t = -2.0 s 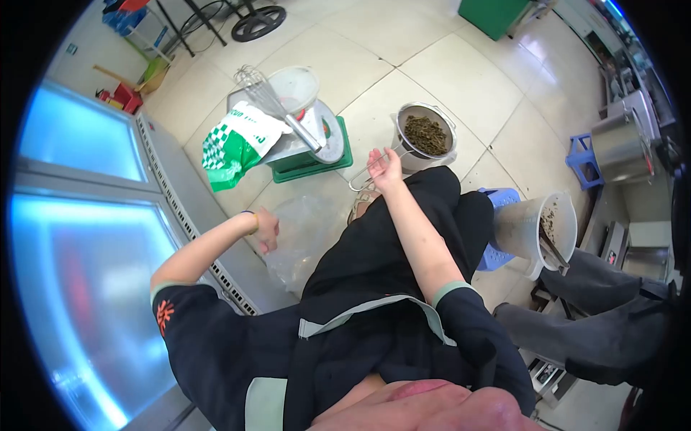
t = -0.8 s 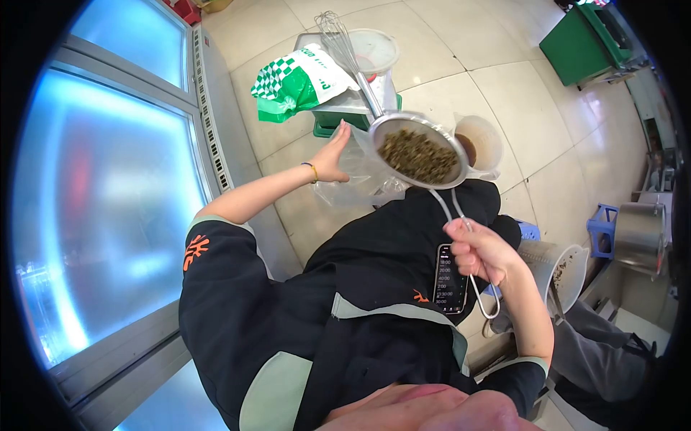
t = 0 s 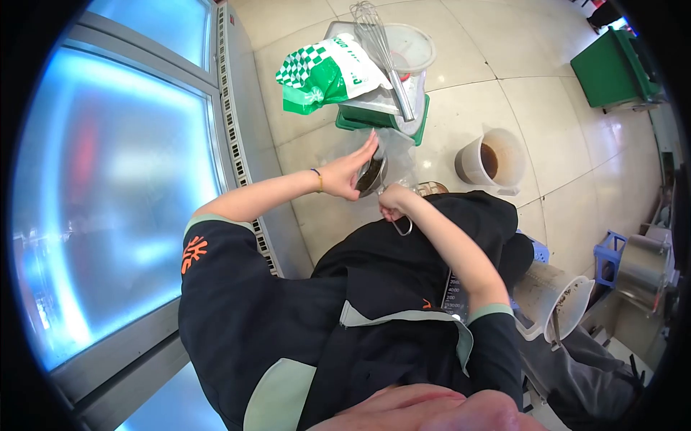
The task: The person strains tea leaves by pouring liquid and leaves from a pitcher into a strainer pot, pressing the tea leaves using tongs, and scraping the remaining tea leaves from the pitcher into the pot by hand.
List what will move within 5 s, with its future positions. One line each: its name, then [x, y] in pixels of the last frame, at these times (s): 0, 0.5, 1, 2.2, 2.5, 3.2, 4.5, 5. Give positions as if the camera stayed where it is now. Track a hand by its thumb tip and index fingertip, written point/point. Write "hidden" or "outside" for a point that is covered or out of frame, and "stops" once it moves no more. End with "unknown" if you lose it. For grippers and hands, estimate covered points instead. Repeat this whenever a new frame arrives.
metal mesh strainer with wire handle: [371, 172] [383, 162] [363, 165] [426, 169] [495, 151] [503, 159] stops
clear plastic bag: [387, 162] [381, 156] [372, 153] stops
tall translucent plastic pitcher of tea leaves: [552, 300] [552, 300] [552, 300] [552, 300] [552, 300] [552, 300] [551, 316] [558, 295]
metal tongs: [556, 323] [556, 323] [556, 323] [556, 323] [556, 323] [556, 323] [566, 304] [565, 282]
left hand: [355, 194]/[377, 136] [353, 171]/[343, 122] [339, 153]/[341, 120] [324, 137]/[320, 126] [444, 184]/[446, 182] [418, 177]/[432, 155] [559, 306]/[567, 305] [571, 269]/[576, 266]
right hand: [381, 207]/[379, 211] [402, 199]/[407, 189] [398, 202]/[397, 188] [489, 265]/[462, 239] [478, 186]/[473, 171] [519, 236]/[528, 223] [521, 327]/[516, 329] [565, 316]/[557, 329]

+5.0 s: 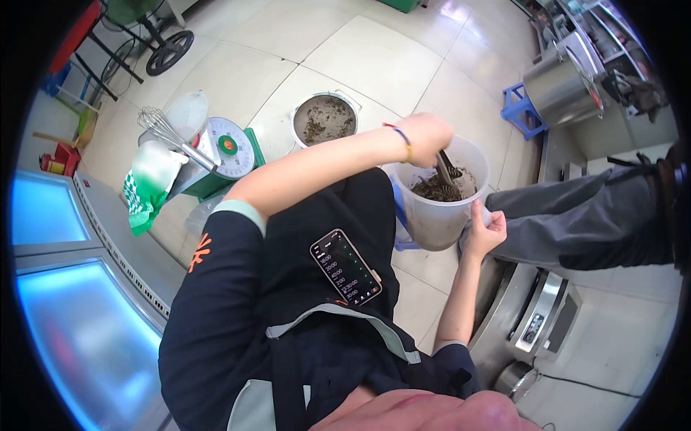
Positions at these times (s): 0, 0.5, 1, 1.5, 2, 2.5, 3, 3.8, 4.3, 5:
tall translucent plastic pitcher of tea leaves: [441, 192] [367, 112] [356, 102] [354, 106] [354, 105] [353, 101] [341, 97] [344, 98] [341, 99] [334, 103]
metal tongs: [445, 172] [327, 104] [298, 113] [289, 133] [301, 140] [305, 135] [298, 136] [332, 102] [329, 110] [323, 108]
left hand: [429, 157]/[435, 149] [311, 111]/[313, 100] [280, 123]/[280, 117] [277, 146]/[274, 138] [289, 152]/[281, 138] [293, 152]/[289, 138] [286, 150]/[282, 139] [330, 103]/[324, 102] [317, 118]/[319, 112] [314, 116]/[318, 111]
right hand: [479, 200]/[484, 218] [380, 93]/[383, 74] [348, 89]/[350, 75] [340, 88]/[346, 76] [335, 87]/[343, 76] [330, 86]/[334, 74] [324, 90]/[326, 78] [322, 93]/[321, 81] [317, 94]/[318, 83] [310, 98]/[307, 85]

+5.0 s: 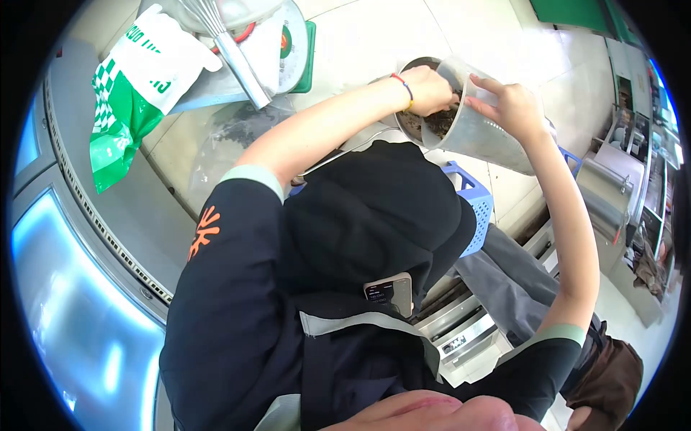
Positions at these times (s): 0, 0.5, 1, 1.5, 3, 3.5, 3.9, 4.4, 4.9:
metal tongs: [455, 99] [453, 87] [450, 105] [433, 94] hidden hidden [452, 103] [447, 105] [442, 108]
left hand: [443, 107]/[448, 101] [446, 95]/[449, 86] [437, 109]/[442, 104] [404, 95]/[412, 84] [467, 110]/[461, 104] [467, 116]/[469, 110] [438, 105]/[445, 102] [455, 107]/[458, 102] [427, 103]/[431, 99]
right hand: [471, 102]/[475, 78] [466, 102]/[474, 80] [468, 101]/[475, 80] [484, 105]/[493, 84] [469, 114]/[477, 90] [471, 103]/[481, 84] [470, 106]/[482, 87] [461, 113]/[474, 92] [466, 114]/[479, 93]

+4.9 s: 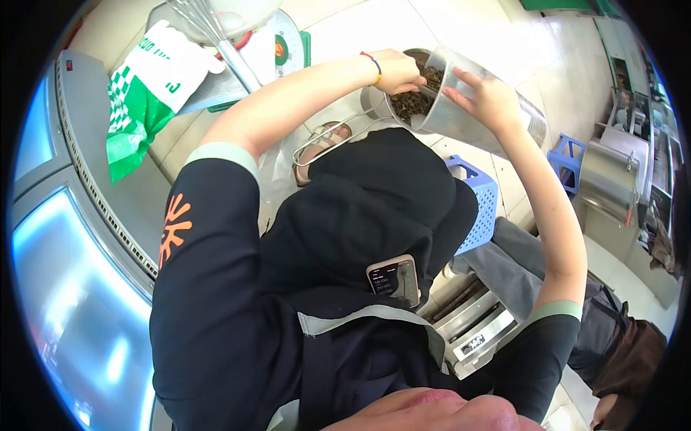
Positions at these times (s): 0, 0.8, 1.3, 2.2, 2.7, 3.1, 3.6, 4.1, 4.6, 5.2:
tall translucent plastic pitcher of tea leaves: [475, 106] [495, 133] [487, 118] [484, 114] [480, 118] [483, 122] [492, 139] [506, 140] [511, 241] [502, 251]
metal tongs: [428, 92] [453, 82] [424, 87] [423, 118] [434, 113] [418, 108] [414, 101] [423, 103] [426, 118] [444, 128]
left hand: [413, 89]/[417, 85] [431, 78]/[433, 71] [396, 84]/[406, 75] [400, 132]/[403, 117] [415, 127]/[419, 110] [395, 124]/[396, 109] [386, 121]/[382, 105] [397, 118]/[394, 103] [400, 127]/[400, 109] [433, 134]/[412, 127]
right hand: [448, 91]/[458, 71] [497, 113]/[509, 95] [492, 111]/[505, 93] [480, 111]/[493, 91] [492, 114]/[506, 97] [505, 122]/[517, 107] [530, 154]/[537, 140] [538, 182]/[540, 174] [512, 288]/[516, 278] [504, 187]/[487, 175]

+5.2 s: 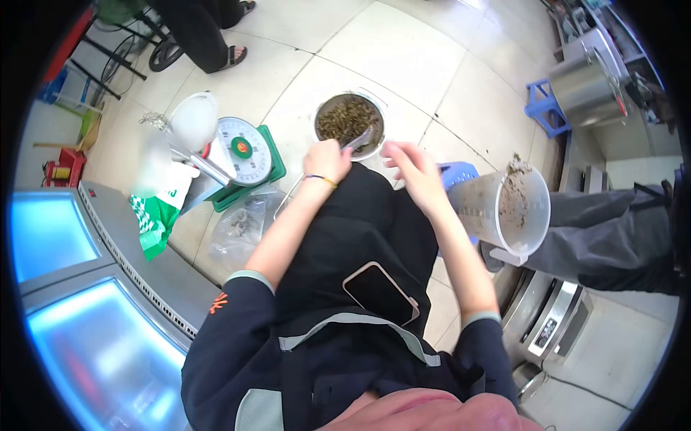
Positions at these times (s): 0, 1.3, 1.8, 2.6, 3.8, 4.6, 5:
metal tongs: [357, 141] [343, 123] [348, 125] [351, 131] [342, 121] [349, 134] [349, 123]
left hand: [349, 150]/[334, 155] [308, 195]/[299, 165] [308, 195]/[305, 167] stops
right hand: [392, 148]/[387, 151] [360, 133]/[363, 124] [374, 135]/[369, 124] [370, 140]/[369, 136] [363, 127]/[366, 125] [372, 145]/[372, 140] [373, 137]/[372, 131]

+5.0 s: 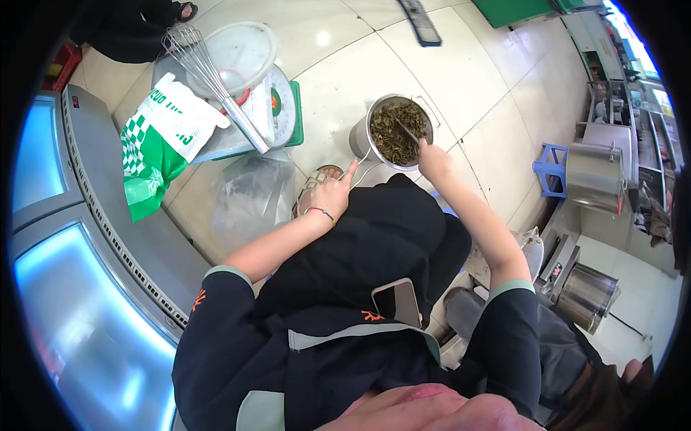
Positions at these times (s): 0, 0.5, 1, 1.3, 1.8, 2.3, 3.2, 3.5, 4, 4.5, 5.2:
metal tongs: [407, 130] [403, 135] [403, 136] [393, 150] [395, 133] [399, 143] [406, 148] [416, 158] [418, 144] [416, 146] [406, 137]
right hand: [426, 155]/[426, 148] [416, 152]/[417, 151] [415, 155]/[415, 154] [412, 167]/[412, 165] [413, 153]/[413, 149] [418, 164]/[418, 158] [433, 168]/[427, 158] [447, 173]/[437, 161] [444, 169]/[437, 155] [434, 168]/[431, 158] [420, 160]/[421, 147]

